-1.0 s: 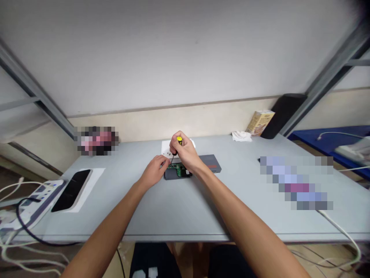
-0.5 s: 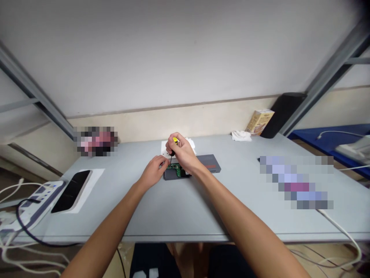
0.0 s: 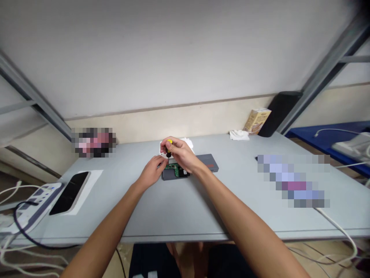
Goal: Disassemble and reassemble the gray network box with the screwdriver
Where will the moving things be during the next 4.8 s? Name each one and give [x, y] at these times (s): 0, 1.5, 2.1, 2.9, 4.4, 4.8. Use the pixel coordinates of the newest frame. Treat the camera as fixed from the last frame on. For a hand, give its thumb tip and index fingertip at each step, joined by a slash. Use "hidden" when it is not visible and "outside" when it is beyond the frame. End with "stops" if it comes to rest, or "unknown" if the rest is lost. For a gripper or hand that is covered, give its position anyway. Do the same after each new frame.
right hand: [164, 141]/[162, 147] [161, 140]/[165, 143] [164, 138]/[170, 139] [164, 138]/[166, 141] [166, 137]/[173, 141] [171, 134]/[171, 139]

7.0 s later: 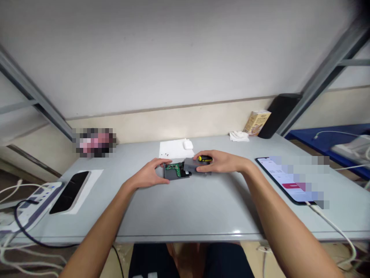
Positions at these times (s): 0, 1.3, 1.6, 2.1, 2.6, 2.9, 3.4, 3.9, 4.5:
black and yellow screwdriver: [203, 159] [203, 148] [189, 142] [182, 149] [182, 148] [181, 148] [181, 147] [212, 139] [202, 143]
gray network box base with circuit board: [176, 171] [180, 172] [177, 166] [175, 165] [175, 165] [175, 165] [175, 165] [180, 164] [179, 164]
gray vented network box cover: [193, 165] [181, 169] [177, 162] [175, 160] [175, 160] [175, 160] [175, 160] [181, 160] [181, 160]
left hand: [169, 182]/[171, 162] [173, 172]/[175, 165] [166, 159]/[164, 172] [160, 157]/[161, 165] [159, 159]/[160, 155] [160, 157]/[162, 158] [159, 155]/[162, 153] [185, 161]/[186, 158] [180, 161]/[185, 159]
right hand: [197, 170]/[193, 163] [211, 131]/[203, 136] [199, 136]/[194, 138] [189, 145]/[185, 146] [193, 141]/[186, 144] [192, 142]/[185, 145] [195, 139]/[186, 142] [231, 121]/[216, 131] [213, 127]/[205, 133]

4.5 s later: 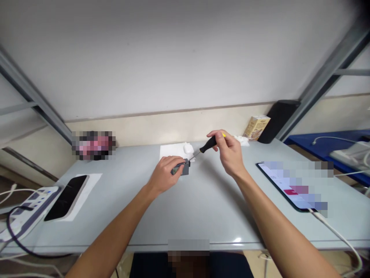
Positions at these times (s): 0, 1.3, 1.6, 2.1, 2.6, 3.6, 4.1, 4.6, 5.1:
black and yellow screwdriver: [205, 148] [206, 145] [197, 147] [180, 155] [181, 153] [181, 154] [186, 148] [190, 151] [189, 151]
left hand: [182, 165]/[187, 163] [182, 166]/[188, 165] [179, 162]/[185, 157] [158, 158]/[161, 158] [161, 157]/[162, 158] [161, 156]/[162, 158] [160, 150]/[164, 148] [166, 158]/[170, 155] [168, 165]/[172, 159]
right hand: [216, 132]/[207, 138] [212, 131]/[214, 135] [205, 138]/[206, 144] [186, 154]/[189, 152] [189, 152]/[191, 150] [190, 151]/[191, 149] [197, 144]/[198, 143] stops

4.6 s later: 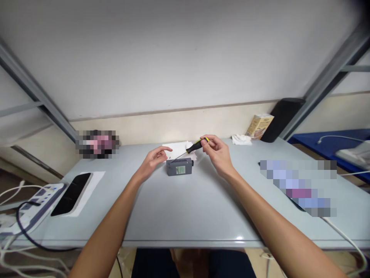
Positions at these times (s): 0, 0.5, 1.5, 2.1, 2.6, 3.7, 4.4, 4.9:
right hand: [201, 141]/[201, 140] [200, 141]/[201, 140] [194, 148]/[196, 147] [194, 146]/[195, 146] [195, 146]/[196, 145] [196, 145]/[197, 144] [197, 144]/[198, 143] [199, 142]/[197, 146]

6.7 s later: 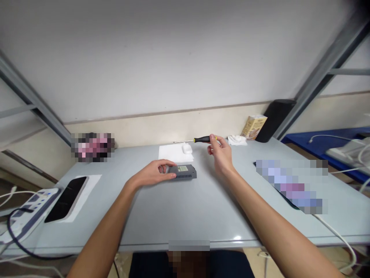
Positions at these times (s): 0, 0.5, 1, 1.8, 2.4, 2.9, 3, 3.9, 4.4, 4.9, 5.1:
black and yellow screwdriver: [198, 140] [194, 145] [192, 148] [186, 151] [183, 154] [186, 151] [186, 151] [186, 151] [189, 147] stops
gray vented network box cover: [183, 174] [181, 167] stops
left hand: [176, 175]/[177, 168] [170, 158]/[163, 172] [170, 157]/[174, 160] [171, 158]/[171, 159] [162, 162]/[164, 161] [166, 162]/[168, 161] [166, 161]/[168, 161] [164, 160]/[167, 162] [164, 158]/[167, 158] stops
right hand: [211, 134]/[211, 138] [206, 136]/[206, 139] [201, 140]/[202, 140] [194, 146]/[196, 147] [190, 150]/[192, 149] [194, 146]/[195, 146] [195, 146]/[195, 145] [195, 146]/[196, 146] [200, 142]/[200, 141] stops

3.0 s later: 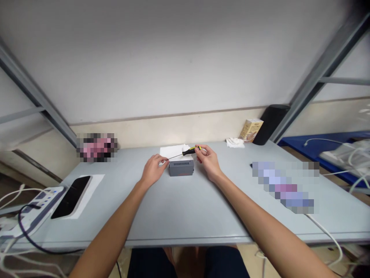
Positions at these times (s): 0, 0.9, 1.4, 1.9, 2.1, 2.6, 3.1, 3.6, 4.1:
black and yellow screwdriver: [186, 152] [187, 152] [190, 149] [189, 150] [189, 149] [189, 149] [188, 150] [199, 144] [212, 144]
left hand: [167, 161]/[169, 162] [166, 161]/[168, 162] [165, 158]/[169, 159] [166, 158]/[169, 159] [166, 158]/[169, 159] [166, 158]/[169, 158] [165, 158]/[168, 159] [166, 157]/[171, 151] [185, 167]/[190, 162]
right hand: [195, 148]/[195, 147] [195, 148]/[196, 148] [200, 144]/[200, 143] [199, 145]/[199, 144] [199, 145]/[199, 144] [199, 145]/[199, 144] [198, 145]/[198, 144] [212, 136]/[211, 136] [224, 132]/[221, 132]

